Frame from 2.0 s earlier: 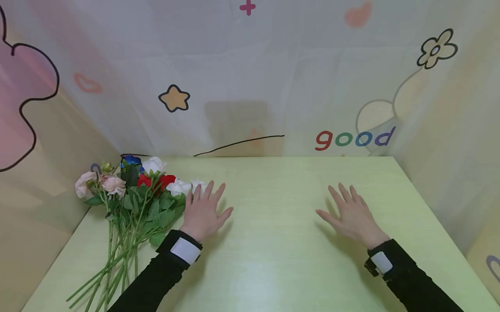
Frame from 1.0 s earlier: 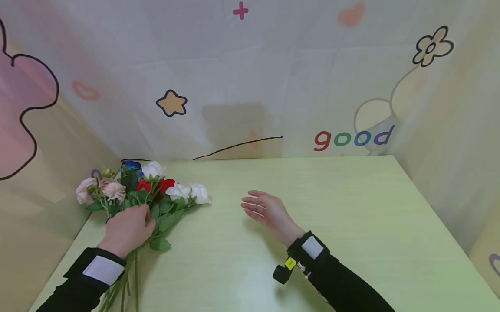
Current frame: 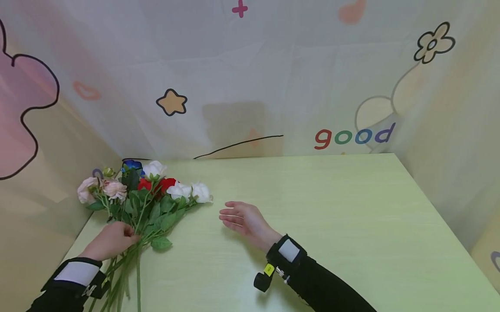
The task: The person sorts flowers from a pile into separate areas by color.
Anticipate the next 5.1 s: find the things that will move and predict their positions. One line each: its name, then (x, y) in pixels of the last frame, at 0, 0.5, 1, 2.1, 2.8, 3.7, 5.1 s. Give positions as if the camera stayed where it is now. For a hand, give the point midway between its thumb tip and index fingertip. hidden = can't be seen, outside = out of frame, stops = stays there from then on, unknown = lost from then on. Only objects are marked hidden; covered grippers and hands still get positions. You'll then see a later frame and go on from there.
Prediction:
white rose with curved stem: (145, 205) (147, 198) (175, 186) (245, 177) (251, 181) (266, 188) (372, 193)
left hand: (147, 235) (152, 231) (185, 213) (255, 194) (260, 198) (261, 197) (237, 201)
right hand: (233, 204) (238, 202) (259, 197) (264, 216) (256, 229) (271, 227) (378, 227)

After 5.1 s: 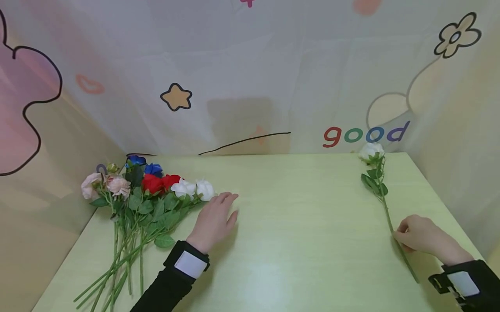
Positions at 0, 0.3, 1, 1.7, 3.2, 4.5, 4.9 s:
left hand: (242, 201) (240, 200) (236, 200) (226, 204) (132, 225) (136, 227) (137, 228)

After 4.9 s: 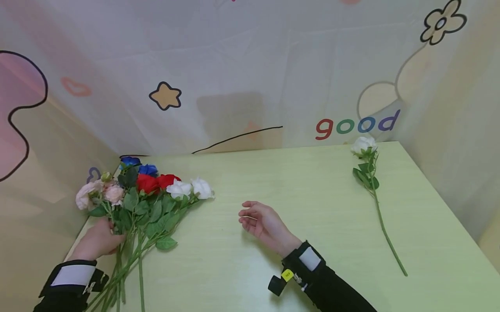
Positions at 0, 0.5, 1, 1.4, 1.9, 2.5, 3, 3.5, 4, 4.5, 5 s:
pale pink flower stem with bud: (112, 214) (109, 214) (107, 212) (114, 207) (129, 181) (195, 182) (233, 183) (240, 185) (244, 186) (245, 187) (260, 182)
left hand: (133, 229) (132, 231) (125, 228) (122, 222) (137, 192) (200, 183) (236, 186) (246, 187) stops

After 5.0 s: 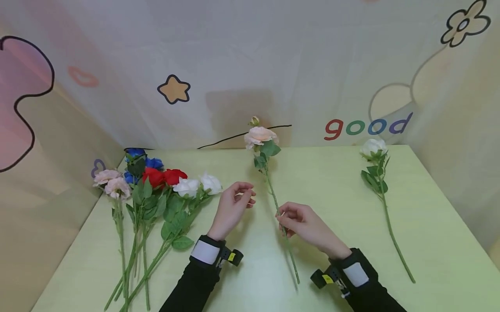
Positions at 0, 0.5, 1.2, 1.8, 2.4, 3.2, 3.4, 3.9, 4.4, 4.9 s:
pale pink flower stem with bud: (270, 183) (314, 184) (321, 192) stops
white rose with straight leafy stem: (186, 217) (186, 217) (186, 217) (186, 217) (186, 217) (186, 217) (186, 217) (186, 217) (182, 217) (187, 203)
left hand: (256, 187) (252, 191) (249, 191) (249, 193) (245, 191) (214, 208) (198, 217) (176, 242) (174, 241) (181, 224)
right hand: (280, 216) (319, 214) (328, 220) (324, 218) (315, 195) (270, 194) (259, 196) (241, 208) (235, 212) (237, 211)

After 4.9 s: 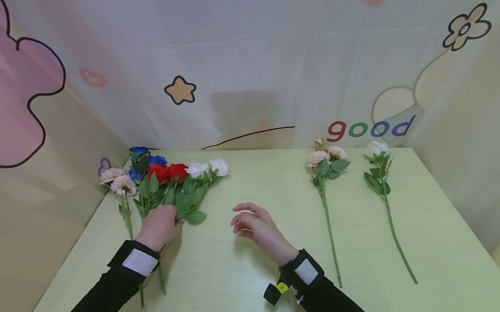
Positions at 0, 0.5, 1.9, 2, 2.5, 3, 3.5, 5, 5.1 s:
white rose with straight leafy stem: (194, 198) (205, 184) (253, 165) (253, 165) (253, 170) (254, 172) (275, 171) hidden hidden
left hand: (185, 222) (198, 211) (263, 189) (263, 189) (264, 190) (265, 190) (256, 191) (247, 203) (247, 203)
right hand: (240, 209) (258, 203) (267, 211) (265, 212) (264, 218) (265, 219) (283, 215) unknown

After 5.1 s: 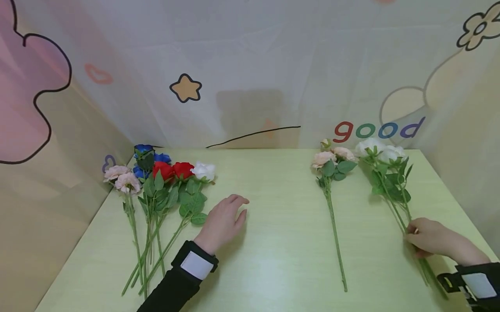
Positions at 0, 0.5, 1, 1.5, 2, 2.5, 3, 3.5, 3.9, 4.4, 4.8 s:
left hand: (251, 204) (253, 204) (252, 203) (250, 204) (248, 205) (236, 206) (216, 208) (194, 212) (184, 226) (185, 233) (186, 233)

